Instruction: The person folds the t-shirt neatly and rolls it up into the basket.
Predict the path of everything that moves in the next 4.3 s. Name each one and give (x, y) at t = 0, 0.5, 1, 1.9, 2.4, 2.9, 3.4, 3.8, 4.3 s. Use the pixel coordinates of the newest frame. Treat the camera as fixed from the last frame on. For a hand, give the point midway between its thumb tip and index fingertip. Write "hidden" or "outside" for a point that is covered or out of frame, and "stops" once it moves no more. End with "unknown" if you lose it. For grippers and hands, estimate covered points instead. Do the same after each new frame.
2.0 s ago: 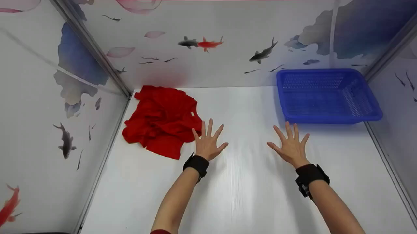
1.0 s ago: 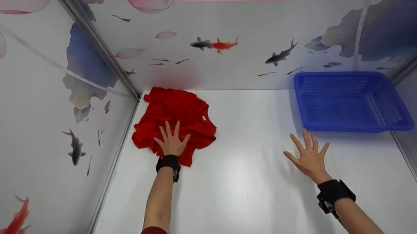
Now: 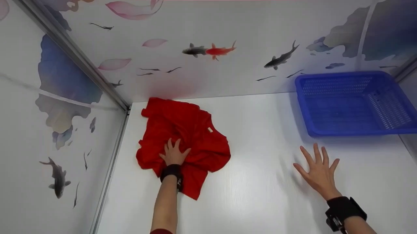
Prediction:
red t-shirt: (182, 143) (219, 160) (257, 172) (255, 169) (251, 165) (249, 158) (248, 158) (248, 155) (245, 154)
left hand: (189, 144) (225, 161) (256, 168) (216, 150) (207, 143) (179, 126) (183, 137) (191, 146) (185, 140)
right hand: (299, 157) (304, 167) (303, 168) (277, 130) (278, 127) (294, 119) (286, 125) (274, 128) (273, 121)

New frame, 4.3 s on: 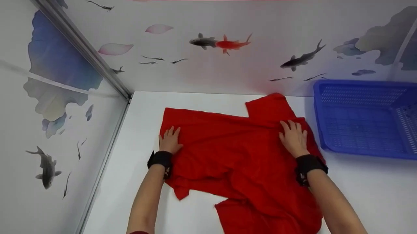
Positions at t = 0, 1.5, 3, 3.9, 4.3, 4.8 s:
red t-shirt: (248, 161) (243, 162) (241, 176) (240, 182) (239, 184) (240, 186)
left hand: (185, 138) (168, 178) (151, 219) outside (147, 232) (144, 220)
right hand: (283, 128) (312, 182) outside outside outside outside

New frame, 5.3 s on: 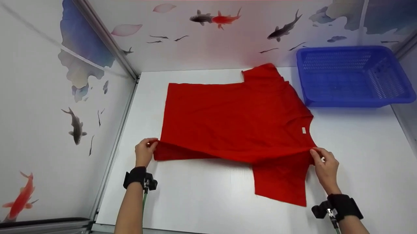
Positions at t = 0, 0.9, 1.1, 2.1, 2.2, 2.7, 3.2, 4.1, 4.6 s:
red t-shirt: (238, 126) (240, 120) (240, 120) (243, 120) (244, 120) (244, 120) (242, 118) (238, 118) (238, 118)
left hand: (162, 141) (174, 130) (177, 130) (265, 178) (266, 181) (268, 172) (264, 130) (253, 105) (253, 107)
right hand: (313, 150) (306, 136) (307, 138) (304, 187) (305, 187) (309, 175) (306, 125) (287, 97) (282, 103)

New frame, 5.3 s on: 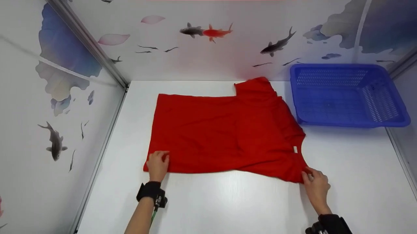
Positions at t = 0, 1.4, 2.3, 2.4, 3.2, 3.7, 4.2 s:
red t-shirt: (228, 135) (230, 145) (231, 152) stops
left hand: (174, 153) (144, 177) (150, 154) (155, 146) (171, 112) stops
right hand: (306, 169) (315, 196) (306, 161) (301, 150) (286, 112) stops

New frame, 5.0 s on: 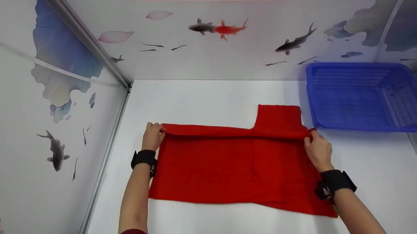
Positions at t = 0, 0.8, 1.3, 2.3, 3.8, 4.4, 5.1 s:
red t-shirt: hidden (243, 168) (242, 168) (241, 167) (242, 167) (243, 169) (238, 161)

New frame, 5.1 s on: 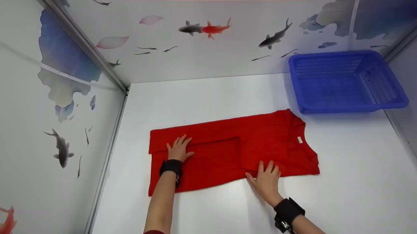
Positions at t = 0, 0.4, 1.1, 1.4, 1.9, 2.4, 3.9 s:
red t-shirt: (233, 150) (215, 144) (238, 150) (237, 151) (242, 151) (246, 149) (252, 148)
left hand: (195, 146) (185, 153) (212, 172) (217, 155) (223, 136) (229, 140) (231, 220)
right hand: (255, 167) (244, 148) (269, 132) (268, 149) (253, 182) (271, 177) (298, 221)

